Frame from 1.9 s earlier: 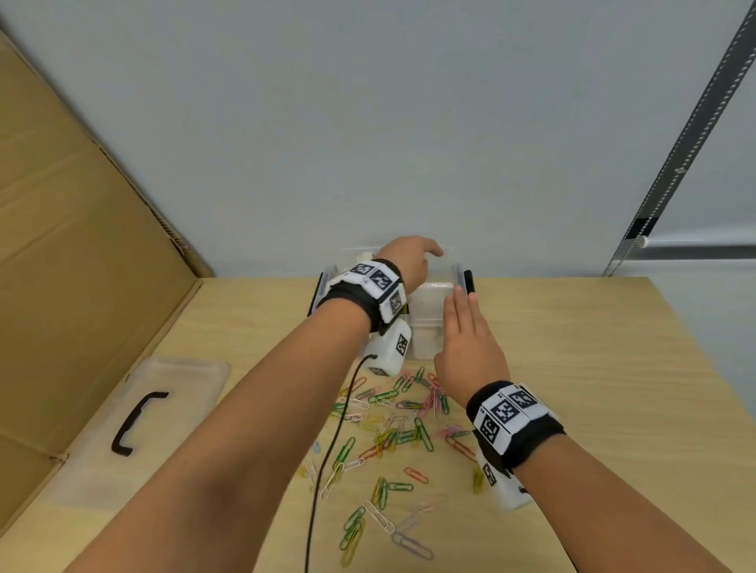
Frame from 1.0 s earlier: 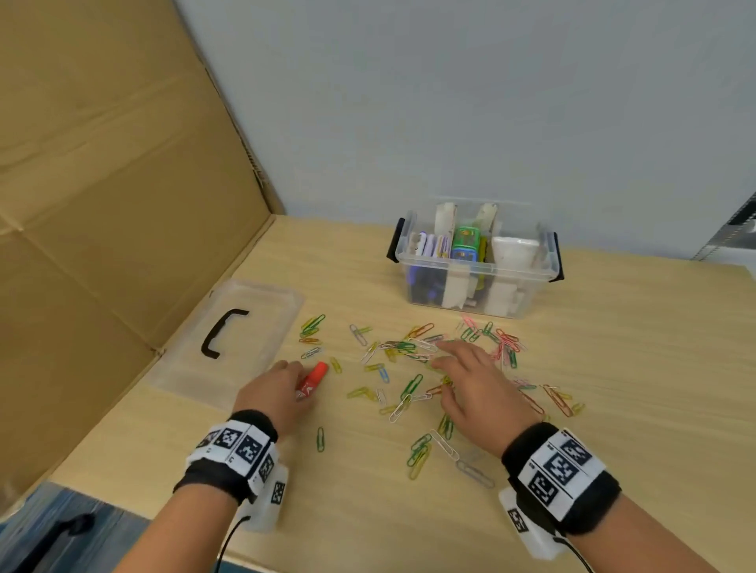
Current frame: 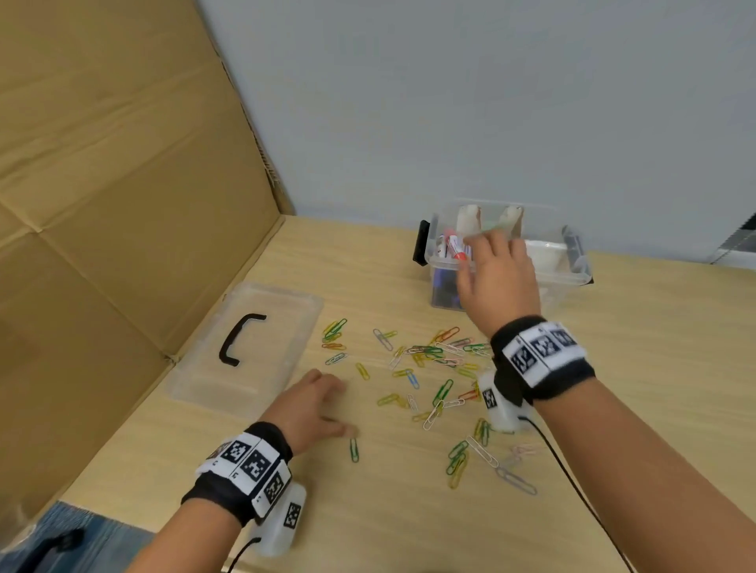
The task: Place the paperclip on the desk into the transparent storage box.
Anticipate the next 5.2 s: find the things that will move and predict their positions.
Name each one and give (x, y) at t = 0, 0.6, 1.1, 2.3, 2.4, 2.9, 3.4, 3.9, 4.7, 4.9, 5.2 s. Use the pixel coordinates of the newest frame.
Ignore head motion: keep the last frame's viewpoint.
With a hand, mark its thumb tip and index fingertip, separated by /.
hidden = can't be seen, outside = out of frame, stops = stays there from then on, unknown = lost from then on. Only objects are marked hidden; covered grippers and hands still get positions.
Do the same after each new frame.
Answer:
red and white marker: (457, 247) (479, 295) stops
bunch of colorful paperclips: (435, 378) (458, 378) (461, 380) (463, 406) (463, 411) (465, 421) (470, 422) (468, 422) (467, 421) (467, 412) (476, 406)
transparent storage box: (504, 260) (504, 260) (504, 260) (504, 260) (504, 260) (504, 260) (508, 283) (519, 307) stops
left hand: (356, 432)/(347, 391) (392, 363)/(396, 347) (399, 399)/(411, 360) (450, 368)/(476, 353) (441, 366)/(458, 346) (454, 392)/(453, 365) (455, 366)/(476, 353) (432, 390)/(440, 360) (460, 433)/(460, 376) (464, 414)/(473, 384) (459, 403)/(467, 388)
right hand: (464, 261)/(469, 244) (509, 396)/(531, 368) (471, 440)/(490, 388) (496, 384)/(479, 356) (507, 379)/(496, 354) (516, 346)/(506, 329) (566, 319)/(557, 304) (600, 397)/(601, 381) (479, 443)/(481, 390) (489, 415)/(480, 396) (505, 403)/(490, 388)

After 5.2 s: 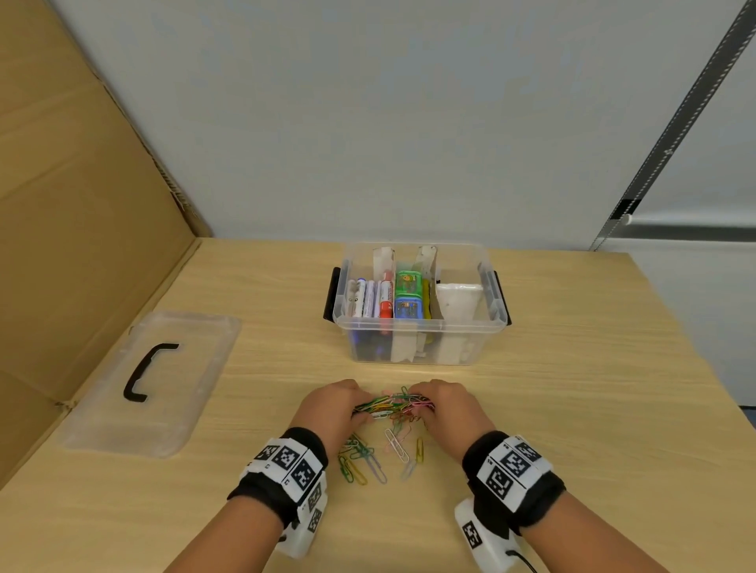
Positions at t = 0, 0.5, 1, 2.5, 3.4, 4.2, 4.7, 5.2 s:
bunch of colorful paperclips: (391, 408) (386, 414) (379, 414) (420, 434) (375, 432) (376, 423) stops
left hand: (374, 407)/(383, 391) (369, 399)/(373, 384) (370, 401)/(375, 384) (468, 306)/(455, 303) (344, 476)/(332, 400) (359, 425)/(367, 411) (358, 415)/(367, 401) (351, 418)/(363, 404)
right hand: (417, 400)/(404, 388) (441, 369)/(434, 348) (456, 306)/(450, 303) (490, 325)/(488, 292) (402, 470)/(422, 396) (410, 410)/(396, 393) (471, 294)/(468, 287) (485, 293)/(478, 282)

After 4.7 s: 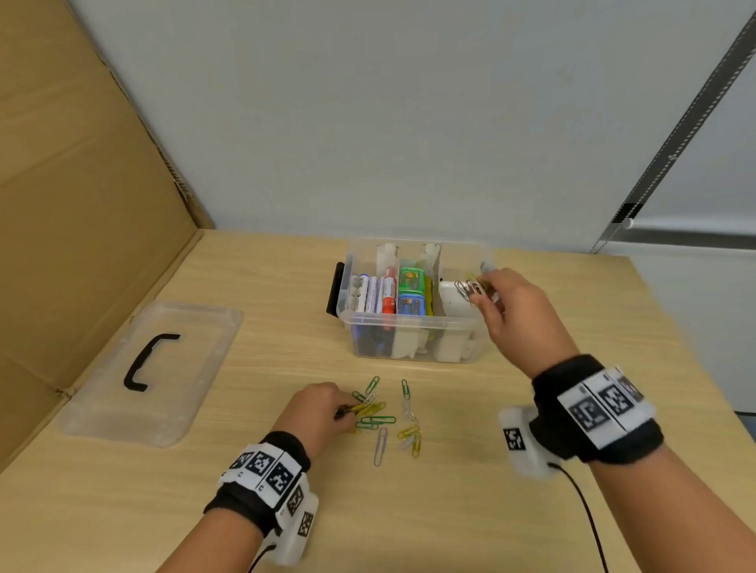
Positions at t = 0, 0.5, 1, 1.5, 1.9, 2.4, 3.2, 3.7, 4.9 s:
bunch of colorful paperclips: (378, 417) (377, 416) (472, 292) (416, 426) (416, 426) (387, 426) (383, 424) (367, 409) (331, 415)
left hand: (358, 410)/(368, 396) (352, 412)/(364, 398) (470, 290)/(476, 282) (482, 295)/(472, 300) (392, 349)/(396, 343) (366, 428)/(379, 414) (366, 416)/(380, 405) (363, 409)/(363, 428) (330, 381)/(332, 399)
right hand: (476, 292)/(472, 285) (489, 292)/(481, 281) (498, 322)/(494, 289) (500, 322)/(495, 290) (475, 337)/(472, 309) (401, 410)/(408, 399) (422, 419)/(421, 423) (403, 434)/(412, 431) (433, 428)/(430, 429)

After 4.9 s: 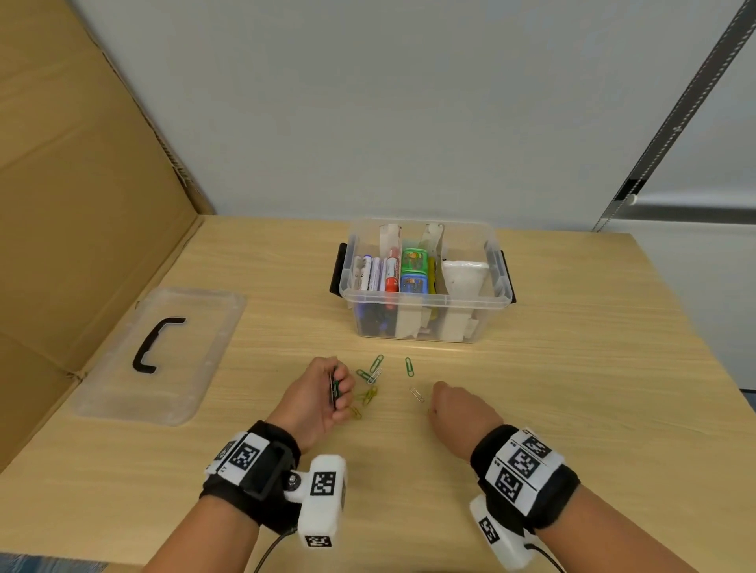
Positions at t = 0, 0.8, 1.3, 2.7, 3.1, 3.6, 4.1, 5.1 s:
bunch of colorful paperclips: (337, 389) (346, 396) (317, 379) (323, 373) (312, 373) (346, 345) (394, 345) (350, 370)
left hand: (335, 359)/(337, 376) (358, 396)/(353, 402) (325, 360)/(336, 357) (325, 363)/(331, 370) (320, 346)/(321, 368) (346, 347)/(355, 360) (392, 350)/(378, 334) (349, 371)/(348, 373)
right hand: (436, 403)/(434, 404) (429, 378)/(424, 390) (412, 399)/(415, 387) (413, 358)/(415, 375) (379, 363)/(376, 369) (402, 387)/(402, 380) (442, 389)/(445, 393) (456, 282)/(460, 290)

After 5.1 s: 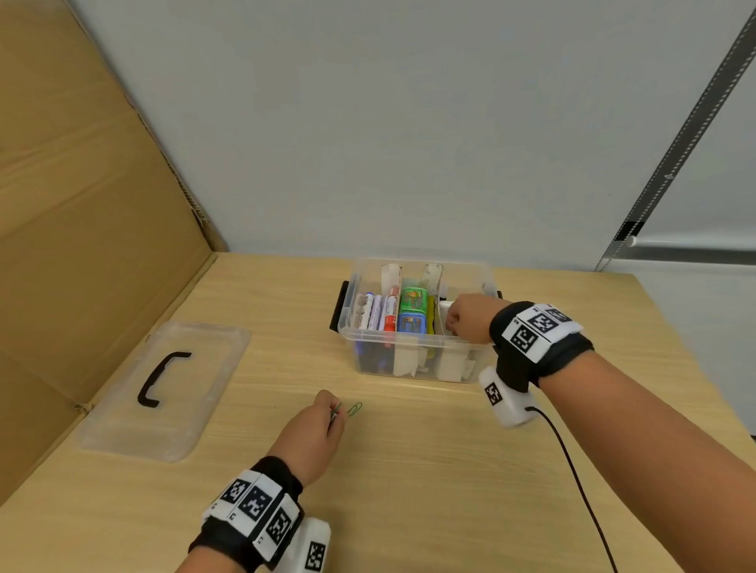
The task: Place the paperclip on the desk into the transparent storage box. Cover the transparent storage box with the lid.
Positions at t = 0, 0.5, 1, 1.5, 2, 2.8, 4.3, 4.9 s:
transparent lid with black handle: (167, 386) (167, 386) (167, 386) (167, 386) (173, 383) (190, 370) (421, 303) (418, 314)
left hand: (344, 410)/(344, 413) (435, 338)/(429, 334) (469, 323)/(460, 316) (440, 340)/(436, 318) (161, 401)/(138, 378) (112, 388)/(108, 362) (356, 306)/(347, 280) (350, 314)/(343, 298)
right hand: (453, 323)/(458, 330) (492, 336)/(486, 305) (496, 340)/(487, 306) (498, 339)/(486, 310) (287, 370)/(275, 345) (213, 382)/(230, 343) (489, 300)/(500, 281) (488, 306)/(497, 297)

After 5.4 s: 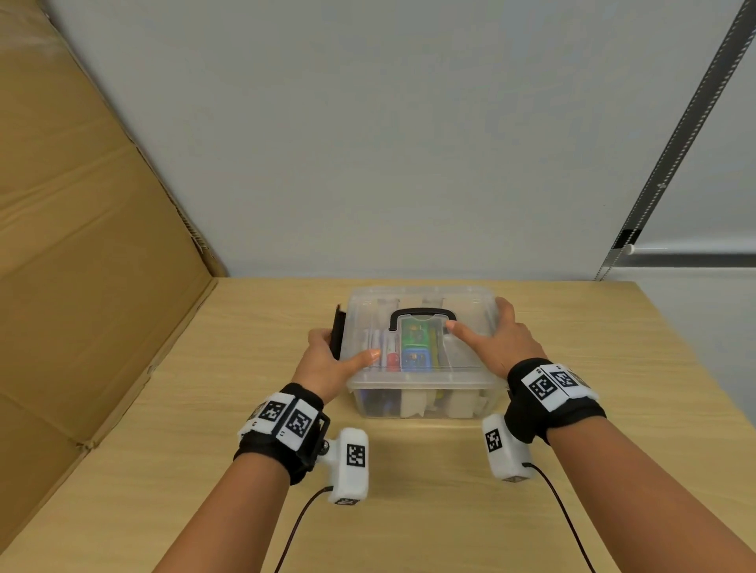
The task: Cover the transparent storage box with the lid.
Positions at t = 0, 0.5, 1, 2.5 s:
left hand: (377, 352)/(339, 332) (399, 342)/(350, 318) (394, 337)/(353, 311) (375, 341)/(353, 327)
right hand: (447, 323)/(493, 298) (449, 324)/(497, 300) (450, 324)/(498, 301) (486, 331)/(509, 319)

